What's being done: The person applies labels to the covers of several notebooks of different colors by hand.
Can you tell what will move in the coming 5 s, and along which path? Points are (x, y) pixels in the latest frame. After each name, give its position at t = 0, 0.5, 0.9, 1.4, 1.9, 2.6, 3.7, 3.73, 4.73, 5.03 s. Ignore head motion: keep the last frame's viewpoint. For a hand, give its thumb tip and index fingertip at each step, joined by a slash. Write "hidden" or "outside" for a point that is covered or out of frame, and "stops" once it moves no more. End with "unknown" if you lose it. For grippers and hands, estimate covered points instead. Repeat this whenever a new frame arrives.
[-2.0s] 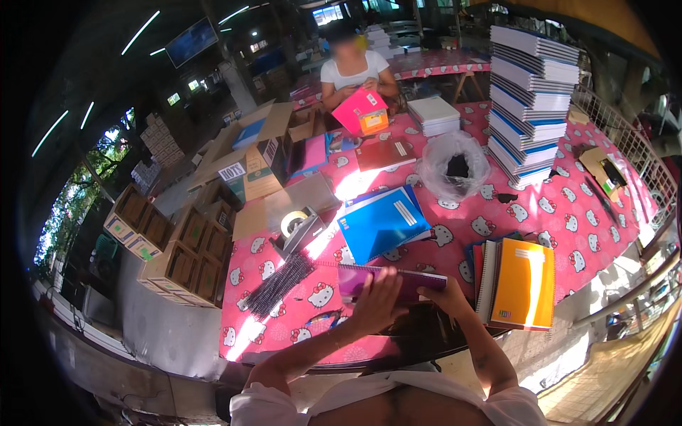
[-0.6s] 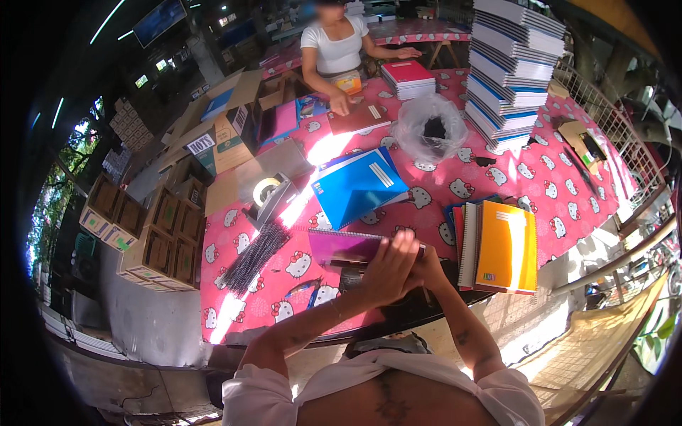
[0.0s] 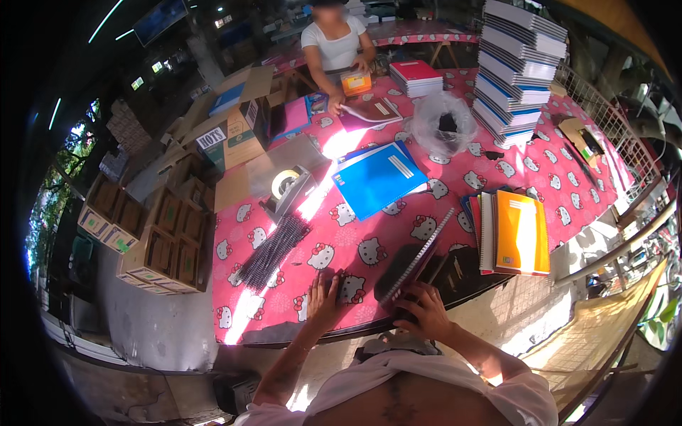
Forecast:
purple spiral notebook: (418, 259) (422, 250) (423, 254) (410, 258) (474, 177) (494, 235) (522, 254) (522, 255) (482, 204) (489, 207)
stack of notebooks with orange cover: (517, 232) (517, 232) (517, 232) (518, 236) (500, 239) (520, 239) (525, 236) (526, 237) (479, 210) (486, 212)
blue-handled pliers: (341, 276) (347, 274) (346, 262) (314, 280) stops
left hand: (345, 300)/(334, 275) (333, 266)/(346, 265) (333, 250)/(352, 251) (346, 263)/(342, 246) (462, 185)/(448, 169) (479, 213)/(475, 205) (500, 238)/(504, 220) (502, 239)/(504, 223) (462, 198)/(454, 198) (453, 189)/(438, 173)
right hand: (401, 310)/(403, 290) (366, 238)/(371, 231) (364, 236)/(371, 232) (517, 214)/(528, 202) (514, 235)/(526, 221) (519, 243)/(523, 228) (539, 267)/(563, 246) (539, 266)/(562, 247) (490, 187)/(489, 189) (490, 188)/(498, 181)

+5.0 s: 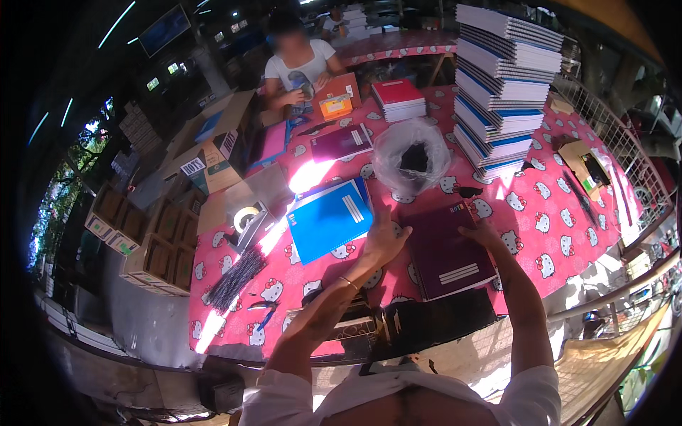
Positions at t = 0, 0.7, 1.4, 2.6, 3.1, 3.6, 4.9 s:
light blue notebook: (330, 220) (307, 235) (340, 301) (343, 297) (325, 305) stops
black spiral binding coil: hidden hidden hidden hidden hidden (236, 281) (249, 291)
left hand: (397, 238)/(382, 218) (285, 230)/(288, 216) (304, 316)/(311, 297) (250, 288)/(244, 277) (249, 284)/(244, 281) (241, 287)/(239, 282) (265, 299)/(264, 292)
right hand: (450, 230)/(463, 218) (342, 291)/(356, 255) (365, 313)/(366, 300) (363, 316)/(374, 295) (282, 305)/(279, 291) (277, 297)/(275, 290) (282, 293)/(278, 286)

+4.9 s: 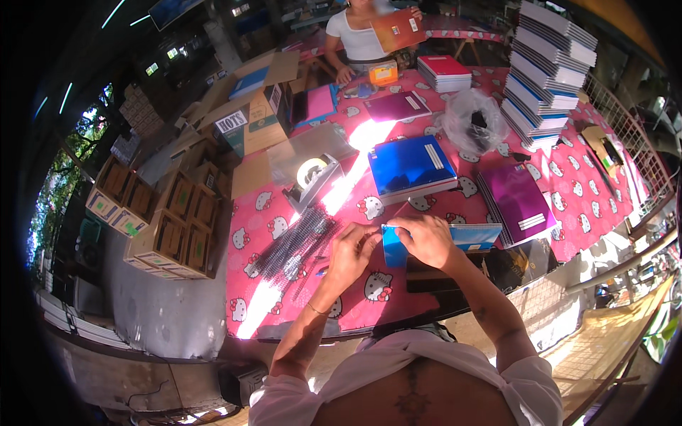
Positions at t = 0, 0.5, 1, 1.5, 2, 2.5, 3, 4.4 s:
left hand: (379, 237)/(376, 230) (378, 235)/(377, 229) (378, 235)/(371, 228) (381, 244)/(374, 228) (379, 238)/(378, 228) (379, 237)/(375, 230) (379, 239)/(377, 229) (384, 225)/(369, 210)
right hand: (400, 230)/(394, 223) (398, 231)/(390, 222) (399, 233)/(391, 226) (397, 240)/(392, 231) (387, 235)/(385, 229) (388, 238)/(385, 228) (400, 239)/(398, 223) (427, 234)/(420, 222)

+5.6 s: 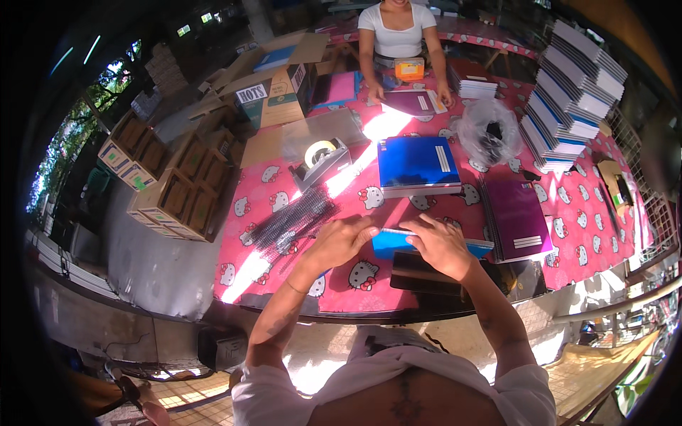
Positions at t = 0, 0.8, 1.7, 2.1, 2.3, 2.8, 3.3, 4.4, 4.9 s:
black spiral binding coil: (368, 228) (373, 221) (374, 222) (377, 222) (377, 221) (388, 224) (397, 224) (383, 227) (393, 230)
left hand: (378, 235)/(377, 224) (398, 247)/(379, 214) (387, 237)/(387, 217) (382, 231)/(382, 221) (374, 228)/(376, 219) (383, 231)/(392, 213) (391, 230)/(394, 222) (372, 229)/(373, 217) (391, 236)/(385, 224)
right hand: (407, 239)/(403, 225) (416, 237)/(414, 226) (418, 235)/(415, 228) (418, 236)/(415, 228) (417, 235)/(414, 226) (417, 236)/(414, 226) (421, 237)/(419, 226) (418, 242)/(417, 231) (419, 242)/(412, 231)

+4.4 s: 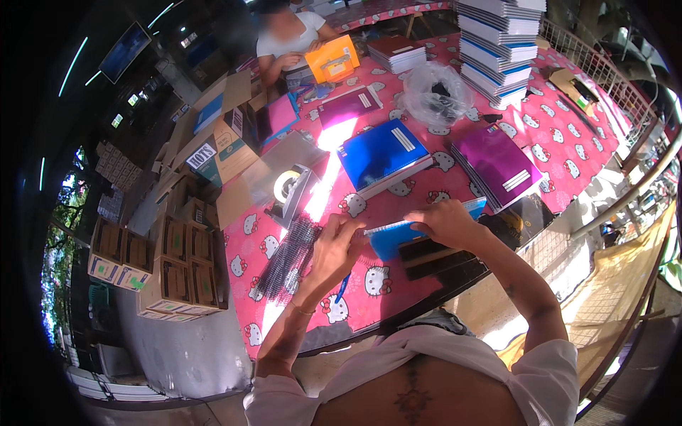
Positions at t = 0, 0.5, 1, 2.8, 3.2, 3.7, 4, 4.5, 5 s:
light blue notebook: (424, 228) (428, 226) (421, 223) (418, 226) (414, 229) (416, 226) (414, 226) (412, 224) (441, 238)
black spiral binding coil: (375, 229) (387, 227) (387, 218) (403, 212) (409, 217) (416, 214) (412, 215) (413, 212) (447, 231)
left hand: (366, 236)/(361, 224) (386, 234)/(376, 225) (413, 242)/(376, 217) (432, 255)/(411, 226) (435, 266)/(425, 236) (452, 251)/(439, 215) (464, 254)/(452, 216) (477, 265)/(461, 229) (354, 258)/(332, 253)
right hand: (414, 228)/(409, 219) (415, 228)/(404, 220) (413, 225)/(401, 214) (450, 226)/(443, 217) (449, 227)/(441, 217) (451, 227)/(441, 211) (450, 228)/(441, 213) (449, 229)/(442, 215) (471, 285)/(470, 271)

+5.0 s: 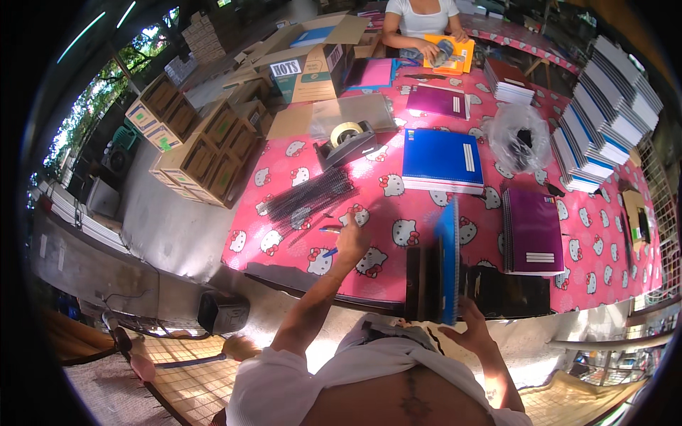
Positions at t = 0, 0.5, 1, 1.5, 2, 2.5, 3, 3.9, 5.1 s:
light blue notebook: (449, 261) (445, 248) (438, 256) (440, 255) (541, 217) (528, 237) (539, 232) stops
dark blue notebook: (441, 157) (441, 157) (441, 157) (441, 157) (441, 157) (441, 157) (444, 158) (468, 249) (432, 246)
blue-handled pliers: (331, 241) (349, 248) (375, 258) (374, 240) hidden hidden hidden (329, 254) (329, 254)
black slotted notebook holder: (428, 283) (405, 274) (416, 270) stops
black spiral binding coil: (457, 259) (452, 233) (458, 254) (460, 255) (507, 214) (501, 233) (515, 223) stops
left hand: (365, 230)/(350, 214) (351, 256)/(351, 237) (361, 243)/(379, 247) (366, 246)/(374, 234) (340, 234)/(342, 218) (423, 179)/(426, 162) (438, 183)/(440, 177) (471, 234)/(475, 228) (341, 203)/(335, 198)
right hand: (445, 318)/(453, 306) (398, 260)/(401, 251) (399, 232)/(405, 226) (399, 233)/(405, 227) (580, 214)/(580, 208) (554, 232)/(562, 230) (506, 232)/(512, 222) (464, 273)/(473, 264) (449, 268)/(469, 254)

